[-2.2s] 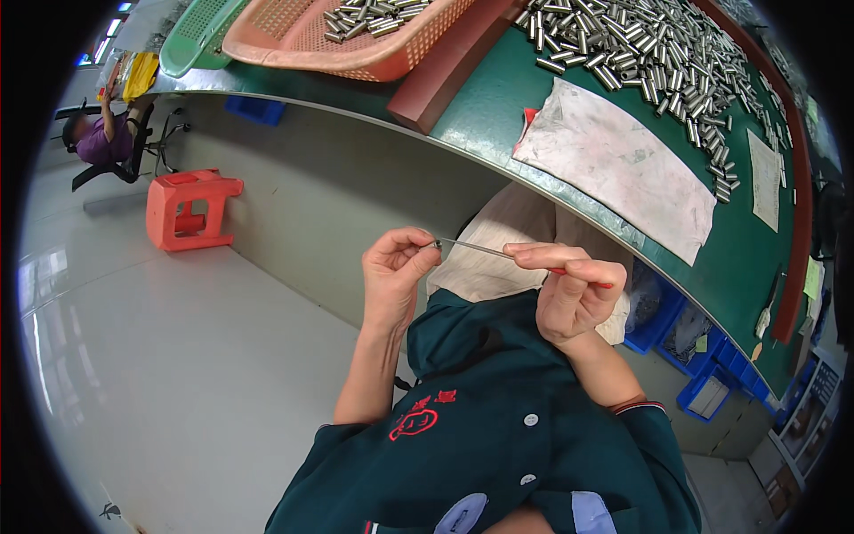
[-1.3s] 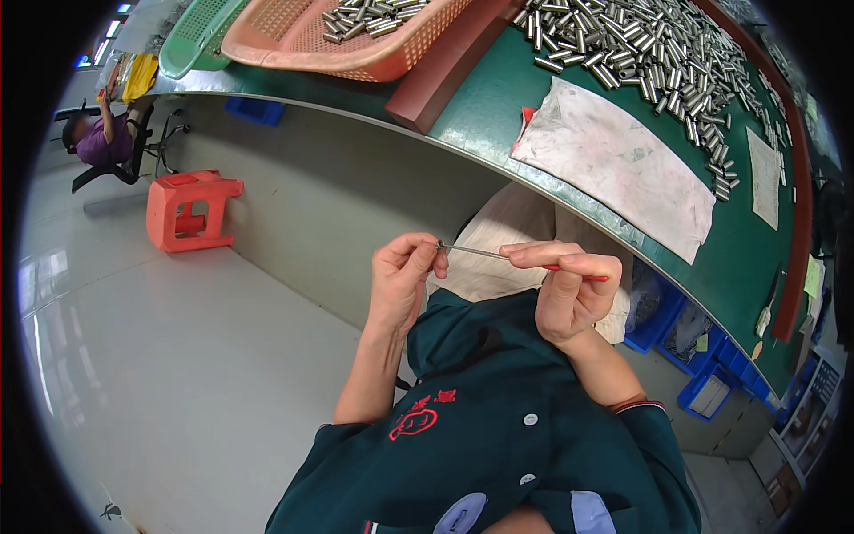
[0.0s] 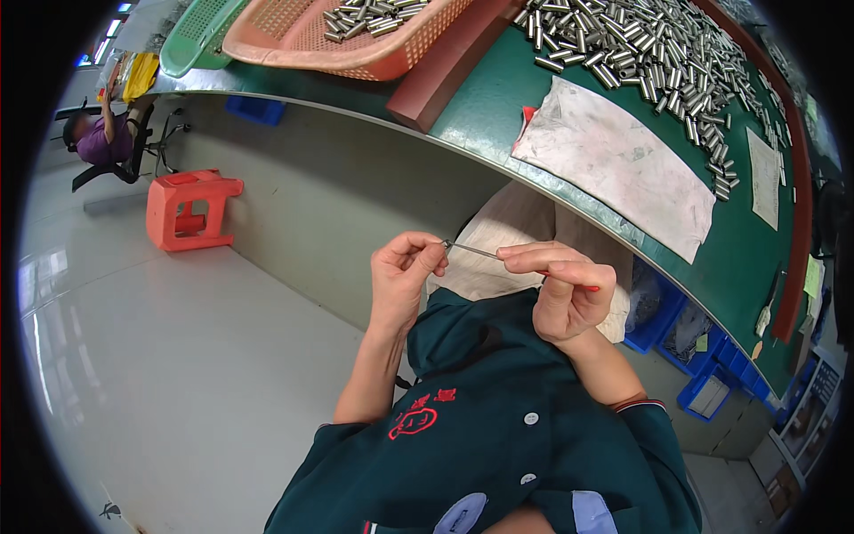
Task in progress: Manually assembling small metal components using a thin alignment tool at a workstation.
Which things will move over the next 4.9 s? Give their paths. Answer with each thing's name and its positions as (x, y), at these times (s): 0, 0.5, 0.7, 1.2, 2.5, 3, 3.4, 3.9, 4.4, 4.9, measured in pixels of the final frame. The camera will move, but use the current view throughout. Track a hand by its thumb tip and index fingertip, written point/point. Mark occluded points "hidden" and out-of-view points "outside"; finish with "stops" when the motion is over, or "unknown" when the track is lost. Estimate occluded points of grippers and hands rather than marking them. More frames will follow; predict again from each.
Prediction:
thin needle file with red handle: (520, 264) (560, 281) (684, 234) (701, 220) (694, 209) (694, 210) (695, 210) (685, 215) (685, 221) (690, 228)
small steel tube: (442, 246) (427, 226) (490, 190) (571, 166) (449, 248) (448, 236) (458, 241) (545, 237) (484, 188) (386, 15)
left hand: (434, 246)/(437, 246) (429, 233)/(425, 221) (480, 200)/(479, 179) (562, 175)/(564, 166) (434, 224)/(440, 263) (434, 219)/(441, 246) (442, 218)/(456, 259) (542, 252)/(545, 233) (486, 192)/(493, 161) (384, 33)/outside
right hand: (554, 283)/(552, 266) (588, 319)/(602, 311) (721, 294)/(728, 275) (737, 251)/(738, 236) (751, 251)/(740, 219) (751, 250)/(740, 218) (752, 252)/(744, 219) (747, 246)/(738, 219) (743, 250)/(736, 226) (729, 242)/(728, 229)

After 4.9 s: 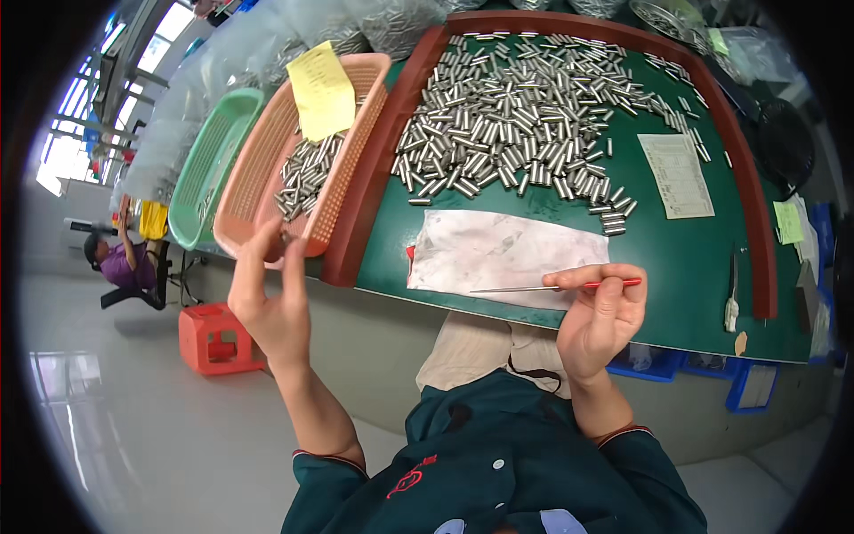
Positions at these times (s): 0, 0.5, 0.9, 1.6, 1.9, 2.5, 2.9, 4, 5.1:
thin needle file with red handle: (558, 287) (558, 290) (556, 292) (443, 354) (419, 356) (415, 357) (418, 355) (414, 367) (409, 365)
left hand: (290, 246)/(270, 223) (477, 191)/(475, 184) (506, 192)/(496, 173) (385, 341)/(391, 325) (386, 347)/(394, 338) (391, 351)/(396, 346) (387, 350)/(395, 340) (388, 348)/(383, 340) (393, 348)/(385, 341)
right hand: (609, 277)/(603, 266) (591, 283)/(587, 274) (585, 287)/(582, 279) (472, 381)/(474, 375) (441, 375)/(440, 371) (425, 380)/(430, 368) (428, 372)/(430, 357) (433, 385)/(427, 377) (427, 382)/(422, 376)

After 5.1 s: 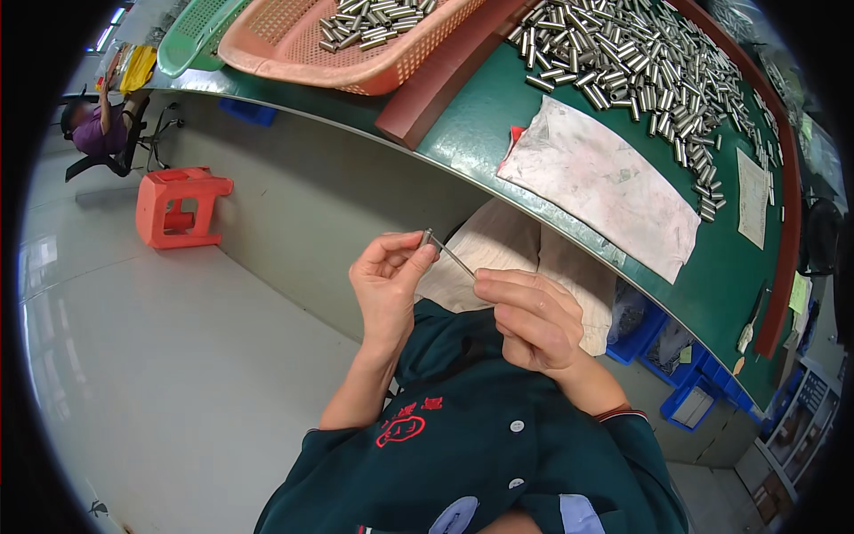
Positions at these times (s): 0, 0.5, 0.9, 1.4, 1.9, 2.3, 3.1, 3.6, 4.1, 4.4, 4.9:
thin needle file with red handle: (482, 282) (472, 280) (468, 285) (470, 304) (490, 273) (496, 264) (484, 273) (467, 280) (478, 274) stops
small steel tube: (426, 239) (423, 229) (422, 230) (410, 222) (409, 237) (415, 243) (409, 240) (403, 240) (406, 239) (405, 239) (414, 245)
left hand: (424, 249)/(417, 238) (421, 242)/(416, 230) (414, 239)/(409, 229) (400, 229)/(397, 222) (392, 240)/(399, 231) (404, 244)/(406, 234) (397, 243)/(398, 234) (388, 242)/(396, 236) (391, 240)/(397, 233) (389, 240)/(399, 236) (399, 242)/(411, 242)
right hand: (498, 311)/(503, 304) (466, 315)/(480, 295) (467, 317)/(474, 301) (468, 320)/(475, 307) (521, 300)/(521, 283) (517, 278)/(524, 272) (509, 299)/(507, 282) (472, 307)/(483, 304) (486, 288)/(496, 286) (499, 297)/(500, 287) (497, 294)/(501, 286)

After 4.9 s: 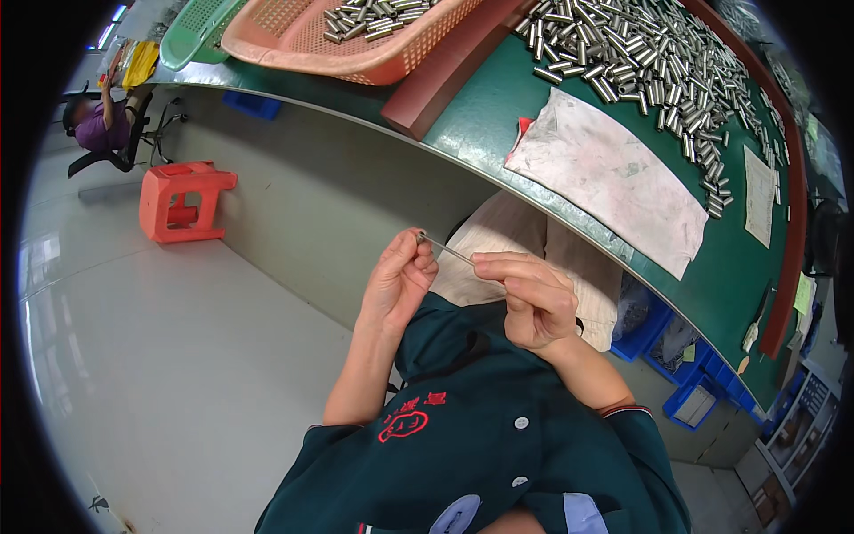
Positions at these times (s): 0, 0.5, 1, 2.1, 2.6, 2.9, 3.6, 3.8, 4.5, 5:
thin needle file with red handle: (487, 270) (490, 270) (472, 285) (500, 274) (493, 270) (496, 268) (703, 247) (700, 242) (693, 236) (693, 232)
small steel tube: (419, 238) (426, 236) (418, 235) (406, 233) (417, 242) (414, 244) (542, 219) (505, 224) (430, 235) (436, 234)
left hand: (403, 235)/(416, 235) (408, 236)/(421, 236) (403, 234)/(413, 235) (384, 230)/(398, 228) (395, 234)/(411, 237) (393, 233)/(411, 239) (541, 213)/(539, 189) (577, 189)/(576, 177) (417, 214)/(424, 245) (425, 217)/(429, 245)
right hand: (504, 288)/(507, 280) (501, 287)/(505, 280) (466, 320)/(480, 307) (533, 297)/(531, 284) (523, 291)/(522, 276) (520, 306)/(523, 287) (731, 303)/(738, 281) (733, 288)/(737, 269) (736, 290)/(737, 261) (738, 286)/(738, 259)

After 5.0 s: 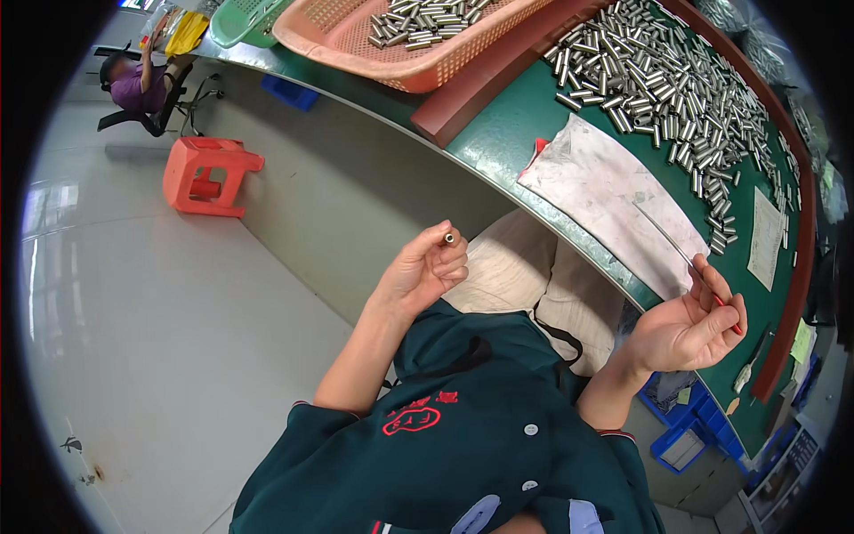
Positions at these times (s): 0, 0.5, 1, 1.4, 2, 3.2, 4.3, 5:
thin needle file with red handle: (693, 264) (693, 266) (692, 266) (689, 265) (686, 278) (689, 286) (691, 273) (691, 278)
small steel tube: (448, 239) (451, 243) (454, 243) (448, 252) (399, 101) outside hidden hidden
left hand: (440, 222)/(440, 249) (444, 226)/(444, 252) (445, 227)/(448, 248) (444, 231)/(441, 262) (409, 107)/(412, 75) outside (667, 156)/(673, 138) (508, 170)/(510, 163)
right hand: (732, 320)/(734, 294) (733, 322)/(734, 292) (733, 322)/(735, 292) (730, 320)/(733, 290) (718, 320)/(720, 301) (716, 317)/(717, 302) (709, 293)/(714, 283) (715, 309)/(719, 292)

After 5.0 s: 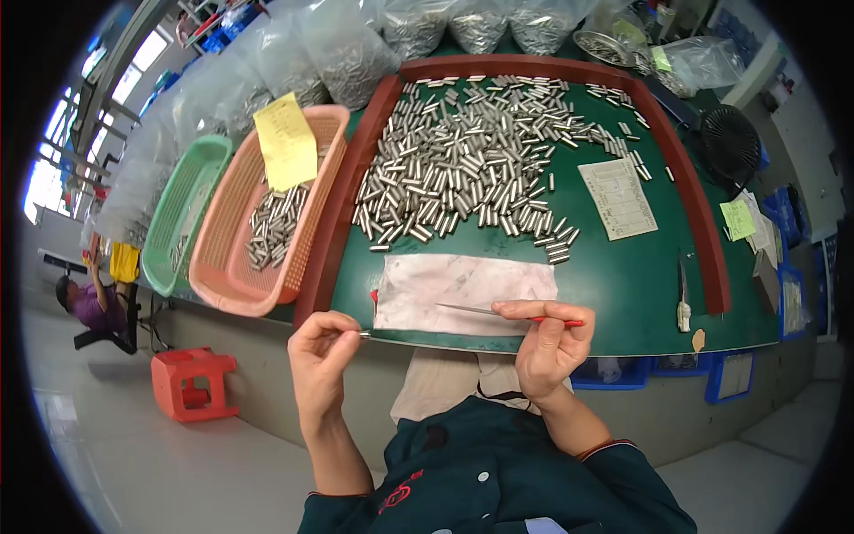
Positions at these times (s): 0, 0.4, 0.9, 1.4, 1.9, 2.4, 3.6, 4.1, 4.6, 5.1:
thin needle file with red handle: (511, 315) (364, 388) (365, 400) (370, 395) (378, 392) (381, 386) (379, 399) (380, 409) (394, 396) (389, 395)
small steel tube: (359, 334) (359, 368) (359, 376) (357, 373) (363, 373) (355, 366) (366, 383) (341, 378) (365, 385) (370, 386)
left hand: (352, 330)/(351, 325) (348, 375)/(354, 370) (350, 382)/(354, 379) (352, 382)/(350, 377) (358, 382)/(357, 375) (348, 369)/(347, 363) (356, 387)/(366, 384) (337, 385)/(341, 379) (361, 391)/(359, 382) (366, 392)/(364, 383)
right hand: (551, 318)/(548, 303) (395, 411)/(387, 403) (381, 418)/(376, 416) (375, 419)/(374, 401) (382, 407)/(379, 393) (390, 410)/(379, 397) (380, 417)/(379, 404) (401, 419)/(378, 417) (407, 411)/(404, 398) (406, 411)/(398, 396)

